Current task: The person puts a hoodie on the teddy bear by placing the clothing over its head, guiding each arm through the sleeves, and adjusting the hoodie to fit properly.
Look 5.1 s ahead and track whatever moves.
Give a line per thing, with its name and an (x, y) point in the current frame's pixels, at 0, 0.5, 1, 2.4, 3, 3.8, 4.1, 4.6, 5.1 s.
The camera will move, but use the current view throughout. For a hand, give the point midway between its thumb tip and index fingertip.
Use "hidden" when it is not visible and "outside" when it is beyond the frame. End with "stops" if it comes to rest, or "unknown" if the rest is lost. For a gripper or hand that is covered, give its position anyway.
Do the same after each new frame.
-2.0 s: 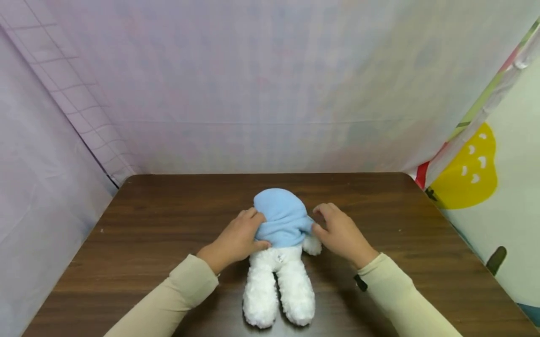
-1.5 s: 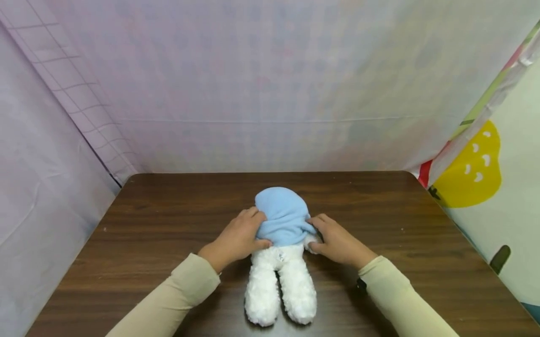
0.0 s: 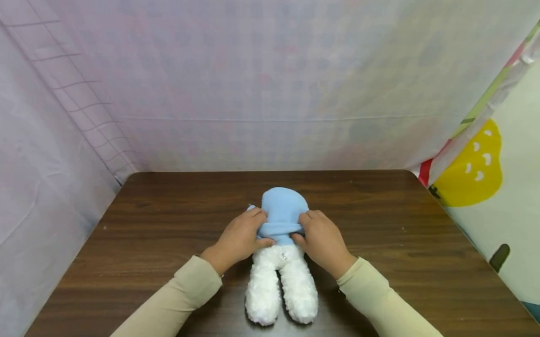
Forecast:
left hand: (279, 232) (279, 231) (281, 232) (280, 235) (278, 236) (278, 235) (279, 224) (279, 237) (272, 241)
right hand: (304, 231) (305, 234) (302, 225) (299, 231) (299, 234) (297, 230) (303, 217) (301, 238) (303, 244)

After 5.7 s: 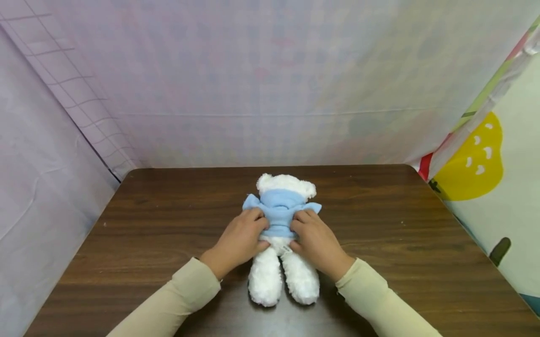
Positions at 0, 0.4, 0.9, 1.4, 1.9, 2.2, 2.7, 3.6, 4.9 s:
white teddy bear: (282, 241) (284, 237) (285, 238) (283, 237) (286, 237) (286, 236) (285, 236) (300, 234) (280, 236)
left hand: (276, 234) (274, 229) (275, 236) (274, 245) (280, 230) (290, 226) (286, 226) (284, 228) (270, 230)
right hand: (301, 235) (306, 230) (307, 236) (303, 242) (322, 213) (314, 219) (308, 218) (304, 218) (314, 220)

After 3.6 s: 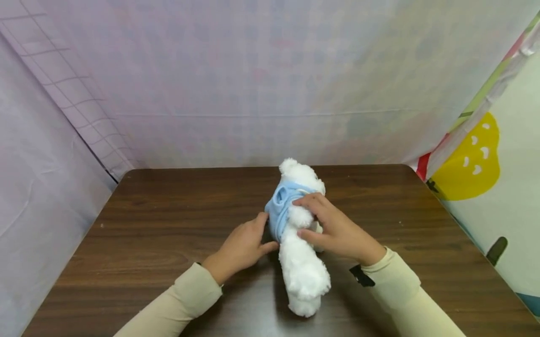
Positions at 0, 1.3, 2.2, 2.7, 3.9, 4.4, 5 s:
white teddy bear: (298, 235) (278, 237) stops
light blue hoodie: (284, 206) (277, 207) (279, 210) (280, 211) (280, 224) (280, 218) (285, 222)
left hand: (282, 229) (268, 231) (273, 228) (272, 229) (268, 237) (268, 231) (270, 234)
right hand: (302, 218) (312, 221) (302, 227) (304, 228) (311, 233) (313, 230) (320, 219)

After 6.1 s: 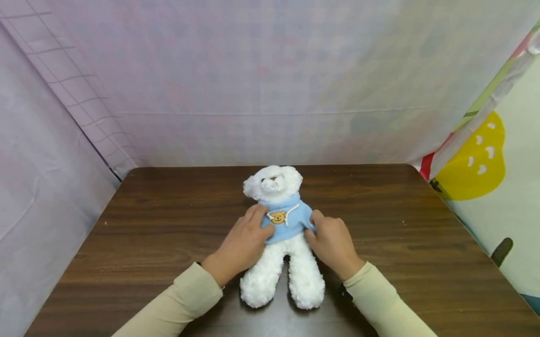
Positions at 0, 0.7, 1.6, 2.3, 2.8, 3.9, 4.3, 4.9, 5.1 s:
left hand: (272, 233) (277, 231) (289, 231) (285, 238) (285, 239) (279, 229) stops
right hand: (318, 228) (320, 220) (315, 224) (331, 211) (331, 221) (314, 242) stops

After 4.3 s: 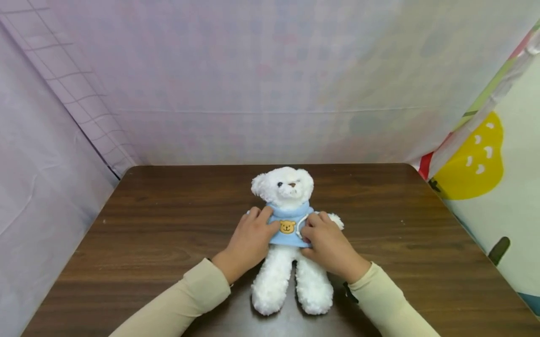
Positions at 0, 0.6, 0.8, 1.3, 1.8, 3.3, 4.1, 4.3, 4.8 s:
left hand: (279, 229) (279, 225) (277, 228) (283, 224) (281, 224) (266, 224) (274, 225) stops

